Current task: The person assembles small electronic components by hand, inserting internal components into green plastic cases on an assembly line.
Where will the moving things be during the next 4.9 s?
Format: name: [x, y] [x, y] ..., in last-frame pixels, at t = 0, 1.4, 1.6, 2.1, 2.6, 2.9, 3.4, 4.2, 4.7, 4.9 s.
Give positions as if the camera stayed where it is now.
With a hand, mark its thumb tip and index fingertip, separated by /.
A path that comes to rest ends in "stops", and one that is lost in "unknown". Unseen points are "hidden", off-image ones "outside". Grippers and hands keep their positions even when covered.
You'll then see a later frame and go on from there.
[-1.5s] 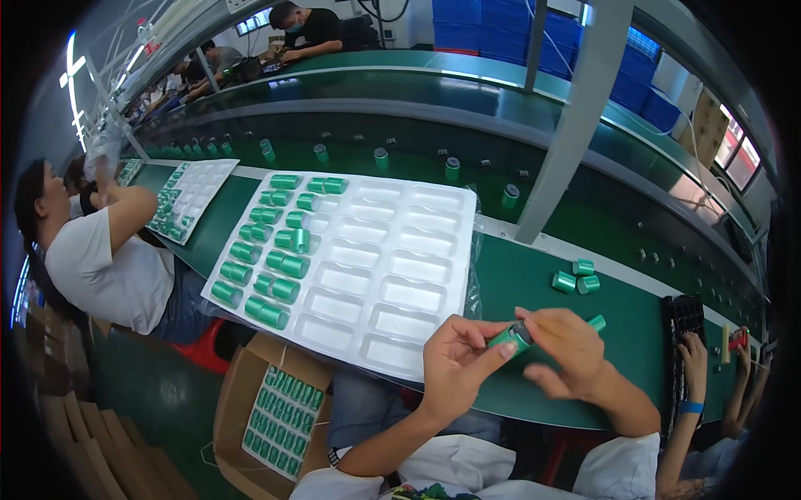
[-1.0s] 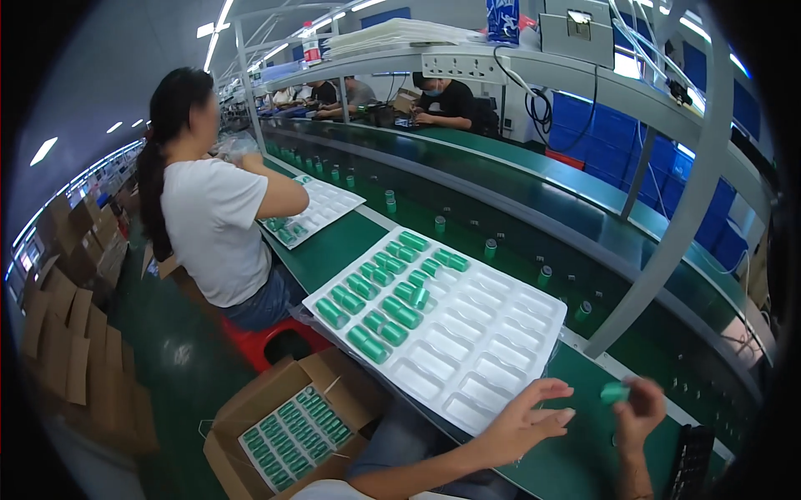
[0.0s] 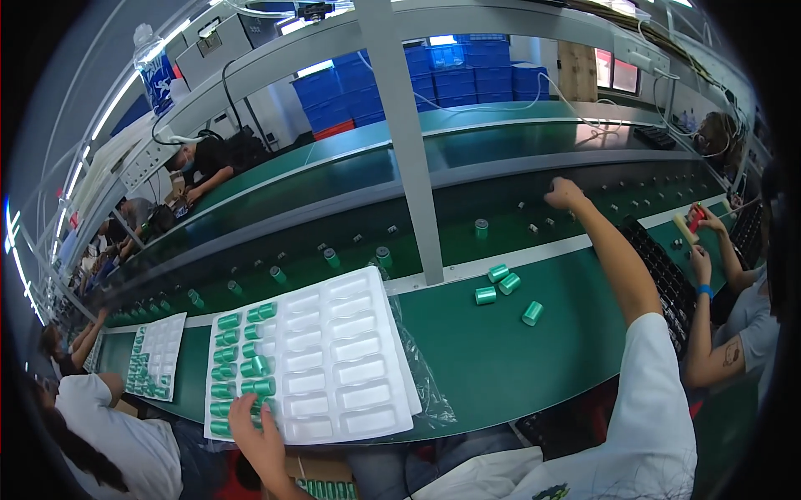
green plastic case: [265, 387] [401, 383] [415, 387] [419, 396] [413, 402] [423, 366] [394, 337] [347, 286] stops
green plastic case: [261, 387] [261, 387] [261, 387] [261, 387] [261, 387] [261, 387] [261, 387] [252, 376] [406, 377] [420, 378]
dark electronic insert: hidden [433, 356] [440, 367] [442, 389] [443, 403] hidden hidden hidden hidden hidden
dark electronic insert: hidden hidden hidden hidden hidden hidden hidden [490, 215] [449, 360] [447, 369]
left hand: [263, 412]/[253, 400] [378, 372]/[400, 372] [397, 375]/[413, 379] [413, 373]/[429, 387] [464, 404]/[451, 389] [443, 424]/[421, 388] [281, 402]/[262, 385] [273, 379]/[257, 362] [422, 384]/[410, 354] [435, 387]/[424, 359]
right hand: [552, 189]/[554, 185] [439, 367]/[419, 332] [451, 382]/[426, 351] [459, 399]/[428, 378] [456, 408]/[433, 390] [460, 372]/[448, 365] [497, 217]/[502, 200] [502, 210]/[487, 209] [458, 377]/[446, 343] [459, 383]/[450, 357]

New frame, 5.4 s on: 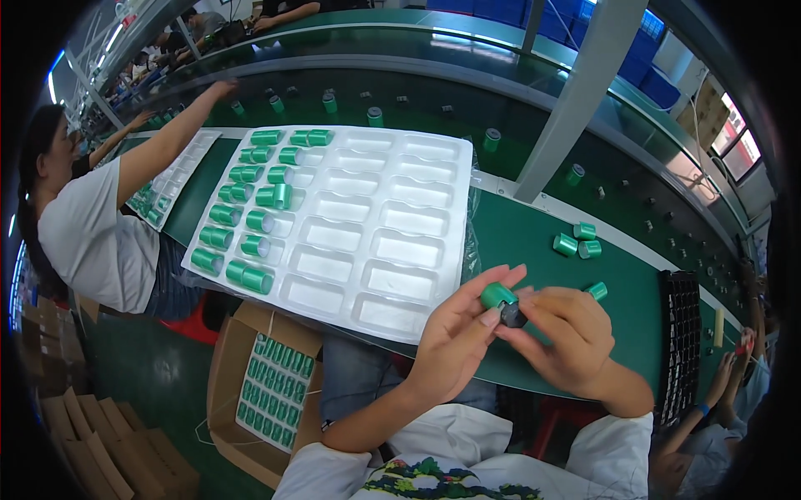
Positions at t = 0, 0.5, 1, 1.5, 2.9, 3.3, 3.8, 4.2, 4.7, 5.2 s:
green plastic case: [498, 299] [500, 327] [504, 342] hidden [611, 186] stops
green plastic case: [258, 280] [258, 280] [258, 280] [258, 280] [494, 281] [488, 285] [482, 283] [472, 304] [575, 181] [580, 182]
dark electronic insert: hidden hidden hidden hidden [557, 247] [517, 285] [498, 291] hidden hidden hidden
left hand: [503, 316]/[504, 269] [521, 360]/[526, 316] [535, 375]/[543, 323] [268, 284]/[237, 262] [480, 291]/[473, 257] [485, 298]/[475, 266] [484, 290]/[484, 253] [489, 314]/[494, 279] [345, 296]/[319, 239] [259, 262]/[250, 244]
right hand: [512, 328]/[525, 304] [515, 353]/[517, 339] [526, 363]/[526, 350] [610, 191]/[616, 183] [570, 251]/[563, 218] [514, 306]/[516, 270] [503, 311]/[509, 282] [490, 338]/[492, 315] [576, 198]/[596, 172] [592, 183]/[603, 177]

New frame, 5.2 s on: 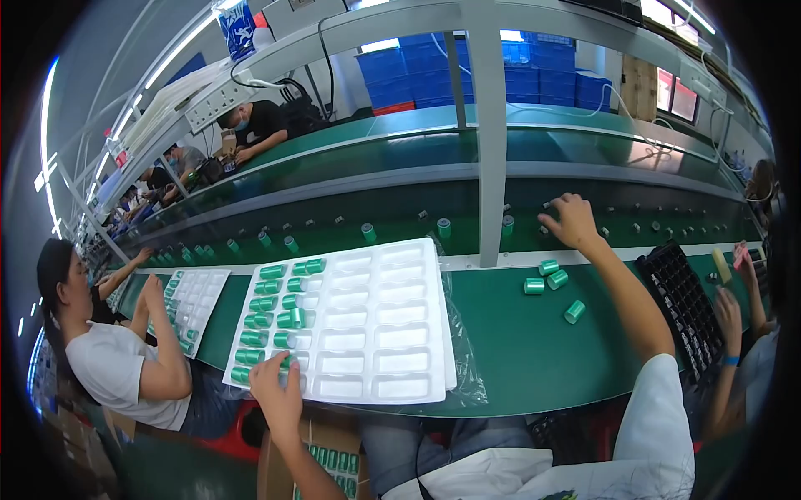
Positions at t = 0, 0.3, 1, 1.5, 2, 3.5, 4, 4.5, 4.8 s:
green plastic case: [487, 236] [469, 236] [419, 237] stops
green plastic case: [284, 361] [299, 345] [438, 349] [452, 361] [460, 356] [494, 232] stops
green plastic case: [283, 339] [283, 339] [283, 339] [283, 339] [283, 339] [363, 329] [463, 342] [468, 348] [472, 349]
dark electronic insert: hidden hidden [530, 293] [485, 355] hidden hidden hidden hidden hidden
dark electronic insert: hidden hidden hidden hidden hidden [569, 192] [495, 325] [480, 348] [481, 347]
left hand: [293, 369]/[282, 356] [308, 359]/[292, 338] [451, 359]/[450, 328] [470, 370]/[467, 346] [483, 385]/[477, 350] [343, 332]/[349, 306] [438, 343]/[450, 323] [451, 350]/[449, 326] [456, 351]/[458, 328]
right hand: [549, 221]/[557, 211] [549, 221]/[548, 213] [544, 291]/[515, 271] [495, 372]/[486, 343] [482, 385]/[473, 371] [577, 187]/[561, 187] [504, 341]/[498, 305] [490, 360]/[482, 331] [491, 363]/[488, 330]

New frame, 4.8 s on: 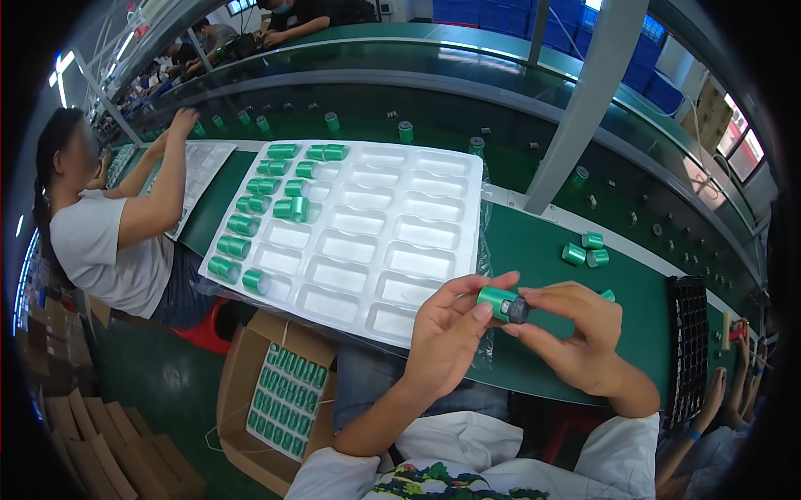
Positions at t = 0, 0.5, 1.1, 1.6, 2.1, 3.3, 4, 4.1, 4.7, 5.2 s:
green plastic case: [497, 304] [505, 313] hidden hidden [505, 149] stops
green plastic case: [299, 209] [299, 209] [299, 209] [307, 204] [323, 202] [468, 312] [480, 321] [494, 310] [510, 229] [517, 163]
dark electronic insert: hidden hidden hidden hidden [634, 176] [491, 313] hidden hidden hidden hidden
left hand: [483, 304]/[492, 276] [507, 343]/[515, 303] [297, 225]/[289, 206] [306, 213]/[291, 197] [328, 216]/[331, 189] [456, 301]/[470, 294] [499, 355]/[495, 305] [482, 354]/[472, 290] [273, 254]/[258, 233] [270, 277]/[259, 260]
right hand: [519, 333]/[534, 294] [509, 348]/[510, 330] [605, 191]/[610, 188] [573, 184]/[575, 174] [646, 176]/[633, 155] [499, 335]/[507, 290] [491, 353]/[489, 336] [512, 333]/[515, 320] [581, 170]/[589, 160] [580, 174]/[578, 164]

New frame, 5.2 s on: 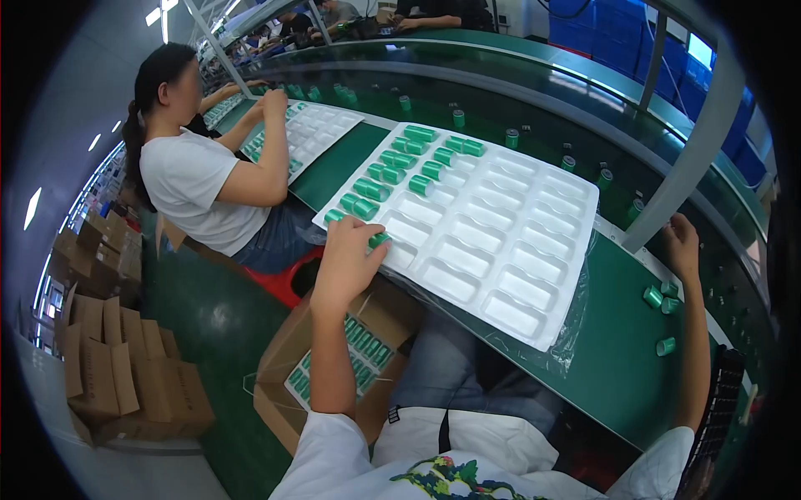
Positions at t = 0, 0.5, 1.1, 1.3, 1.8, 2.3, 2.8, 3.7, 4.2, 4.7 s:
green plastic case: [376, 239] [550, 277] [594, 326] [593, 330] [592, 331] [606, 329] hidden hidden [675, 231] [675, 231]
green plastic case: [350, 230] [350, 230] [350, 230] [350, 230] [350, 230] [350, 230] [350, 230] [346, 226] [344, 226] [550, 293]
dark electronic insert: hidden [704, 246] [614, 331] [606, 337] [601, 344] [597, 349] hidden hidden hidden hidden
dark electronic insert: hidden hidden hidden hidden hidden hidden hidden hidden [699, 235] [609, 307]
left hand: [388, 245]/[381, 228] [548, 292]/[546, 249] [589, 349]/[600, 310] [585, 344]/[597, 310] [576, 337]/[587, 315] [598, 355]/[609, 313] [583, 377]/[593, 327] [348, 223]/[343, 207] [352, 226]/[334, 209] [540, 288]/[550, 270]
right hand: [667, 227]/[667, 217] [713, 250]/[694, 225] [609, 352]/[625, 320] [601, 357]/[618, 328] [597, 361]/[616, 337] [595, 366]/[614, 346] [617, 338]/[619, 319] [673, 259]/[678, 253] [700, 239]/[698, 229] [606, 326]/[622, 292]

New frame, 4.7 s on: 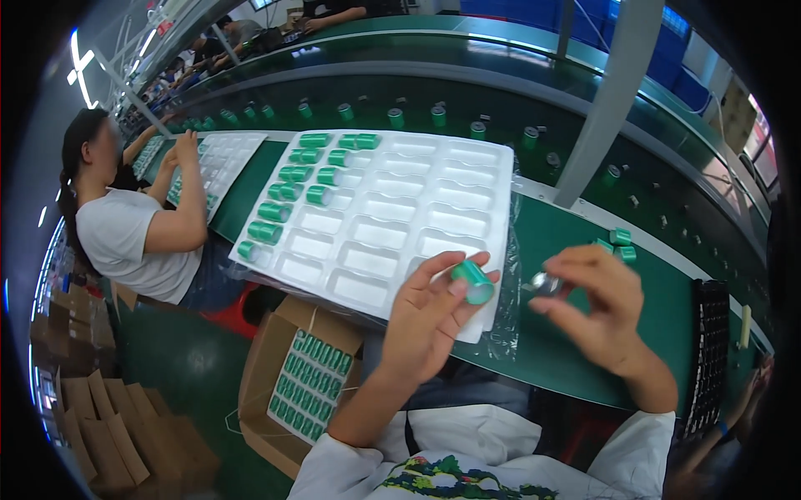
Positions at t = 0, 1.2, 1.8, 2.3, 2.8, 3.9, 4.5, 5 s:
green plastic case: [472, 281] [511, 304] [498, 309] [503, 318] [504, 318] [514, 315] [507, 311] [512, 333]
dark electronic insert: [546, 285] [519, 321] [516, 325] [529, 329] [527, 327] [524, 321] [515, 324] [497, 352]
left hand: [457, 279]/[469, 255] [533, 336]/[533, 281] [527, 340]/[530, 285] [496, 301]/[524, 291] [497, 302]/[526, 296] [496, 307]/[515, 296] [500, 309]/[514, 295] [517, 370]/[525, 324]
right hand: [547, 306]/[558, 265] [532, 339]/[536, 333] [525, 338]/[530, 314] [525, 344]/[538, 314] [526, 336]/[536, 309] [529, 340]/[532, 305] [520, 336]/[532, 314] [518, 356]/[521, 338]

